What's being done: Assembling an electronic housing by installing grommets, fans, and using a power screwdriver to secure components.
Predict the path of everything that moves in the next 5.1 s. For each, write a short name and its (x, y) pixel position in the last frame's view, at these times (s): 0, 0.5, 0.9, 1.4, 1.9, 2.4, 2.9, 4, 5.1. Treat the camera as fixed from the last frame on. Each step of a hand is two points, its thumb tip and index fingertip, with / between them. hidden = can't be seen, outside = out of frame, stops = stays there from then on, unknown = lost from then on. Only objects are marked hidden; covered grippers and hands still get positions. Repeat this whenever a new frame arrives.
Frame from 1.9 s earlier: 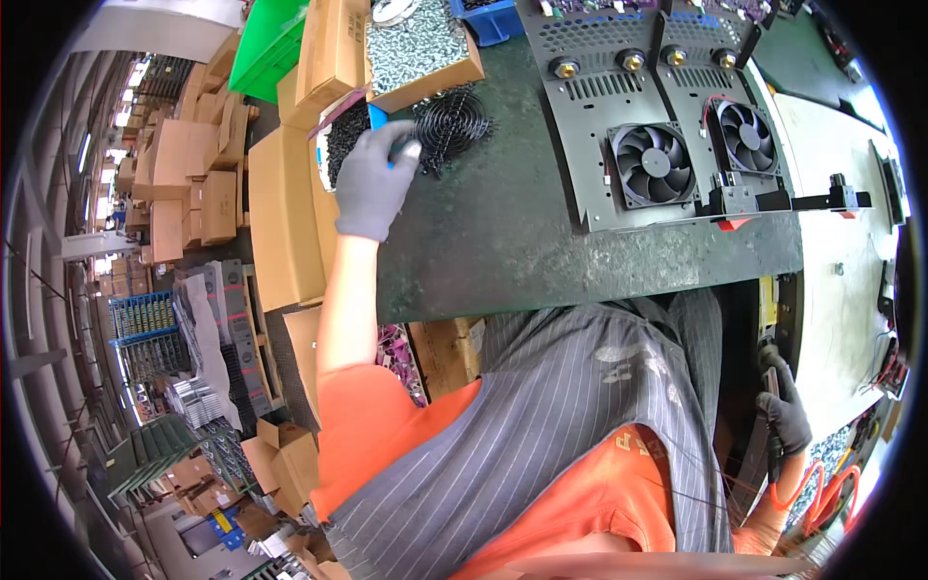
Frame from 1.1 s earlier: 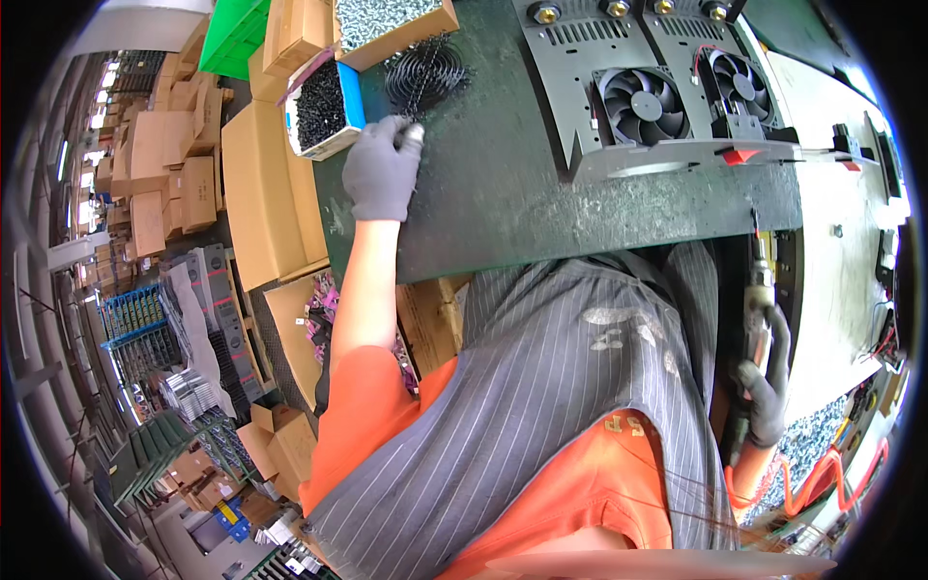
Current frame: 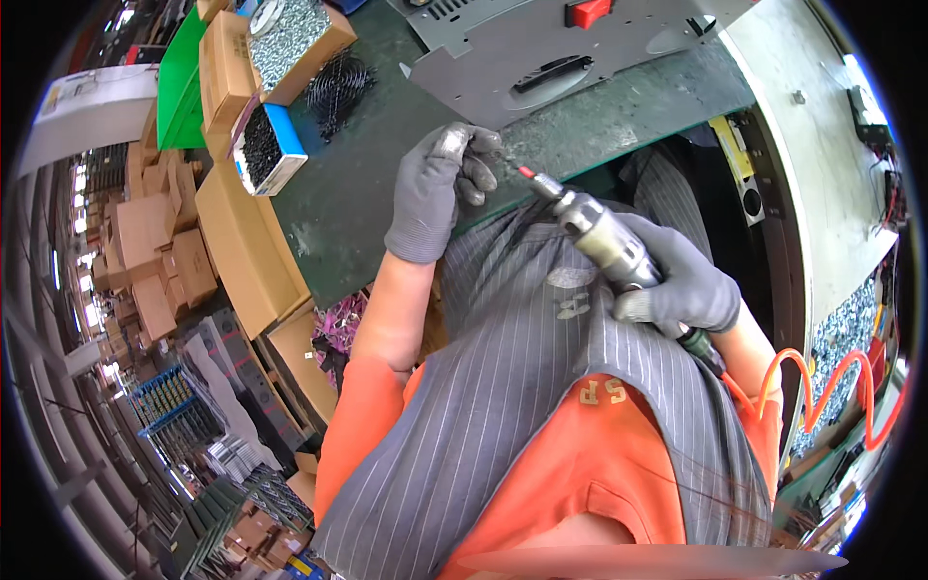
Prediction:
pneumatic screwdriver: (613, 252) (598, 241) (581, 249) (600, 255) (698, 271) (722, 247) (781, 169) (785, 164) (805, 189)
round black wire fan guard: hidden hidden (354, 83) (300, 92) (526, 147) (647, 127) (683, 54) hidden hidden
black cooling fan: outside outside outside outside outside outside outside outside (702, 27)
small black screw: hidden (479, 146) (458, 166) (477, 169) (609, 128) (668, 102) (716, 30) hidden hidden
left hand: (457, 127)/(491, 143) (464, 130)/(498, 142) (363, 97)/(335, 64) (273, 105)/(274, 96) (492, 152)/(483, 138) (623, 162)/(617, 123) (650, 89)/(642, 64) outside (696, 26)/(710, 13)
right hand: (623, 317)/(599, 231) (600, 305)/(586, 211) (591, 311)/(568, 230) (612, 319)/(588, 231) (694, 345)/(682, 241) (716, 312)/(713, 219) (782, 220)/(764, 154) (800, 212)/(769, 157) (809, 223)/(780, 167)

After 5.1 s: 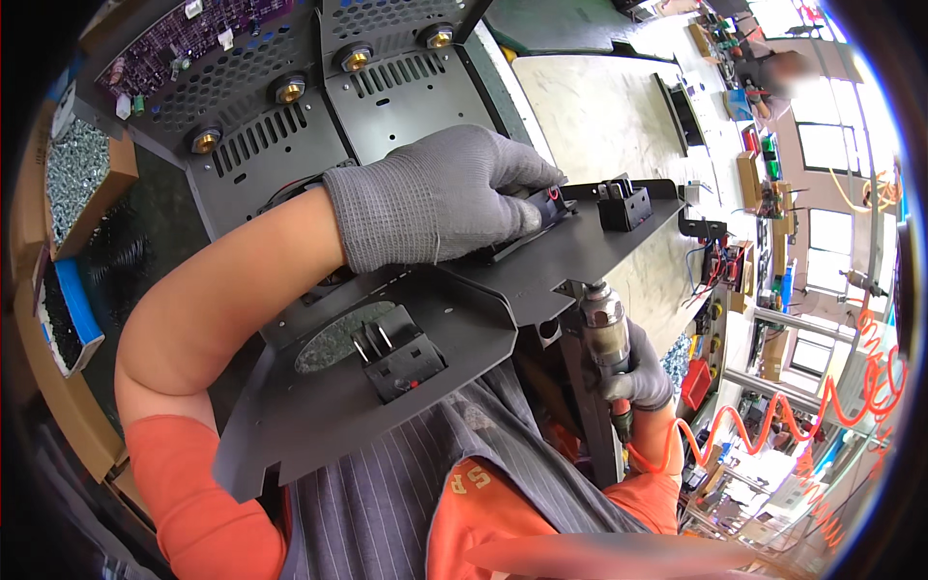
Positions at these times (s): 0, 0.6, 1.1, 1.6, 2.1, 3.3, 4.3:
pneumatic screwdriver: (609, 345) (553, 327) (501, 325) (503, 320) (494, 336) (486, 357) (485, 406)
black cooling fan: (536, 217) (477, 209) (471, 201) (524, 229) (552, 262) hidden hidden
small black screw: hidden (511, 229) (455, 230) (463, 225) hidden hidden hidden
left hand: (530, 218)/(551, 179) (470, 229)/(463, 179) (405, 204)/(429, 154) (330, 484)/(349, 411) (372, 494)/(387, 401) (136, 328)/(131, 337) (429, 313)/(424, 315)
right hand: (608, 392)/(584, 311) (550, 375)/(539, 312) (493, 369)/(487, 308) (496, 360)/(487, 301) (488, 383)/(478, 315) (493, 400)/(470, 329) (493, 460)/(470, 387)

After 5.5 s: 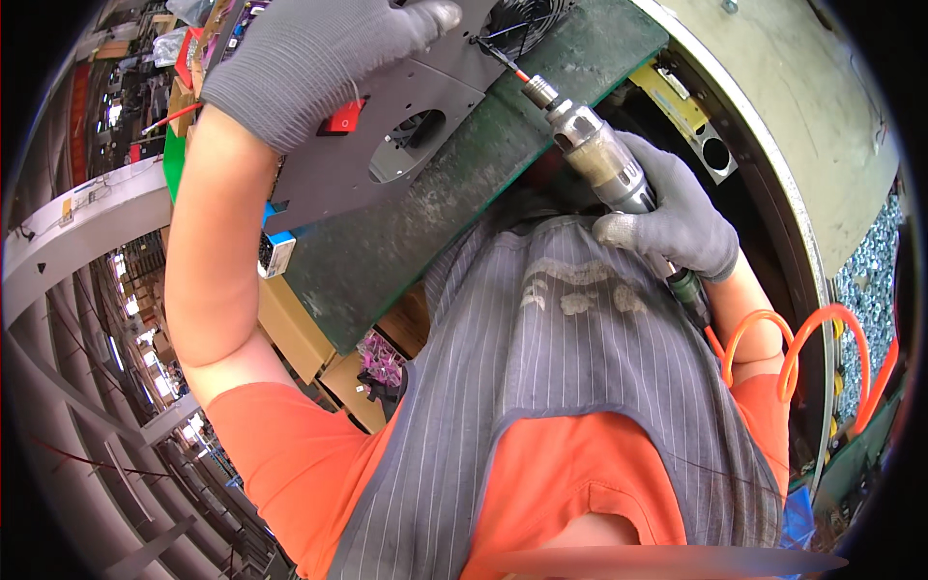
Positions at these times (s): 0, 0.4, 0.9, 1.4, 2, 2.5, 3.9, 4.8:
pneumatic screwdriver: (610, 171) (606, 162) (598, 164) (599, 162) (631, 213) (638, 209) (621, 214) (616, 258)
left hand: (447, 10)/(415, 15) outside/(422, 4) outside/(425, 10) outside/(436, 12) (262, 131)/(267, 102) (315, 214)/(302, 215) (362, 251)/(384, 237) (486, 146)/(504, 141)
right hand: (603, 236)/(595, 149) (608, 232)/(584, 138) (602, 234)/(577, 146) (604, 207)/(576, 168) (634, 267)/(611, 191) (632, 253)/(625, 190) (620, 261)/(616, 201) (622, 327)/(602, 250)

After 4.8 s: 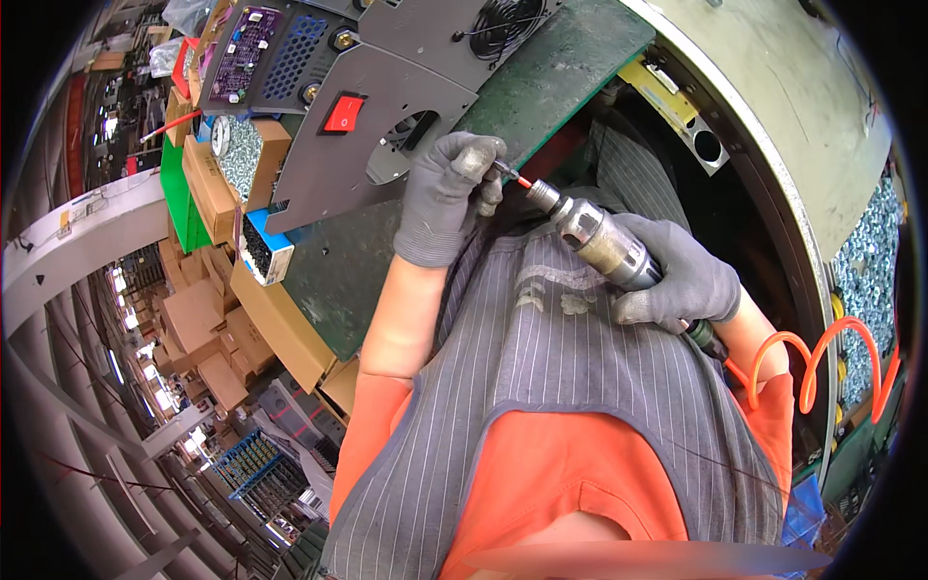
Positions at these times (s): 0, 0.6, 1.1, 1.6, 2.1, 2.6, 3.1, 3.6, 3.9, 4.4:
pneumatic screwdriver: (612, 251) (598, 172) (588, 157) (616, 203) (610, 205) (600, 240) (613, 229) (655, 123) (646, 120) (646, 109)
gray metal housing with red switch: (435, 26) (435, 26) (435, 26) (435, 26) (435, 26) (435, 26) (435, 26) (435, 26) outside outside
small black screw: (496, 162) (495, 70) (487, 70) hidden hidden hidden hidden hidden hidden hidden
small black screw: (323, 255) (323, 255) (323, 255) (323, 255) (371, 217) (464, 153) (501, 138) (567, 20) (553, 16) (551, 8)
left hand: (480, 146)/(497, 141) outside outside/(456, 17) (298, 238)/(294, 224) (348, 249)/(345, 236) (448, 143)/(486, 144) (496, 121)/(512, 130) (436, 2)/outside outside outside
right hand: (621, 319)/(597, 244) (591, 214)/(590, 173) (582, 198)/(582, 162) (617, 244)/(602, 189) (610, 245)/(604, 193) (604, 312)/(587, 228) (617, 288)/(607, 223) (653, 166)/(648, 129) (637, 150)/(641, 131) (635, 143)/(634, 117)

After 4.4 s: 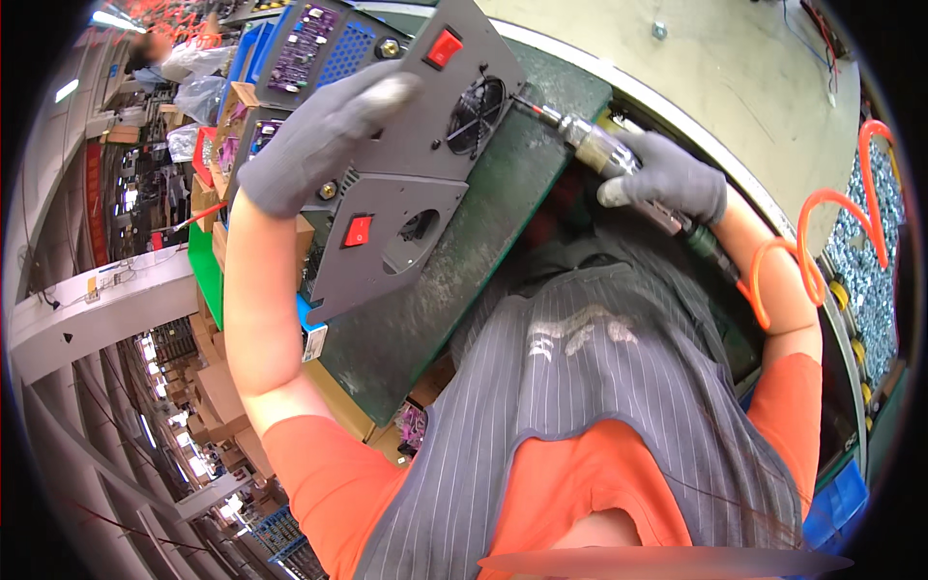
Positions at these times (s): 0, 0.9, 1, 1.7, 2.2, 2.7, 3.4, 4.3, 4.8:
pneumatic screwdriver: (616, 164) (635, 220) (634, 220) (599, 272) (497, 323) (496, 315) (495, 309) (517, 308) (499, 314)
round black wire fan guard: hidden (318, 282) (318, 282) (318, 282) (318, 282) (318, 282) (333, 260) (417, 304) (417, 304)
gray metal housing with red switch: (422, 90) (455, 107) stops
small black screw: hidden hidden hidden hidden (401, 288) (402, 283) (383, 256) hidden hidden
left hand: (398, 87)/(414, 83) (433, 271)/(428, 266) (380, 298)/(374, 296) (359, 298)/(359, 302) (379, 303)/(387, 291) (380, 297)/(390, 286) (353, 263)/(317, 258) (368, 262)/(363, 256) (373, 267)/(374, 263)
right hand: (609, 200)/(609, 172) (631, 250)/(625, 206) (628, 249)/(625, 206) (597, 314)/(594, 256) (512, 378)/(494, 322) (506, 364)/(493, 305) (508, 357)/(491, 301) (531, 356)/(510, 301) (513, 363)/(497, 306)

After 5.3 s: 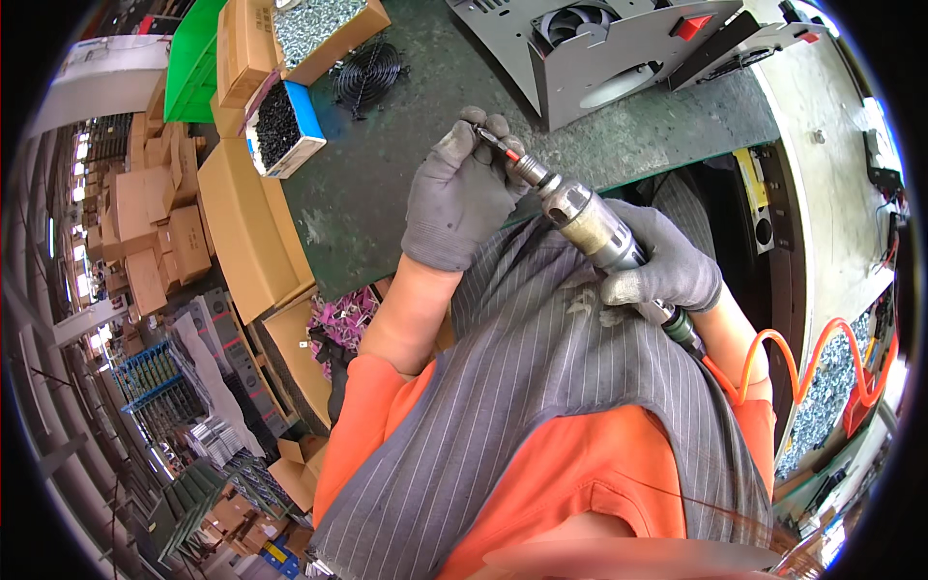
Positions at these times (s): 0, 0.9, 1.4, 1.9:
pneumatic screwdriver: (599, 235) (634, 248) (680, 268) (697, 251)
round black wire fan guard: (475, 167) (474, 164) (565, 160) (625, 129)
small black screw: (476, 128) (517, 132) (577, 127) (610, 101)
left hand: (458, 130)/(477, 116) (498, 190)/(452, 122) (570, 162)/(556, 137) (615, 137)/(625, 108)
right hand: (605, 303)/(577, 221) (637, 316)/(615, 242) (674, 340)/(660, 256) (696, 313)/(676, 242)

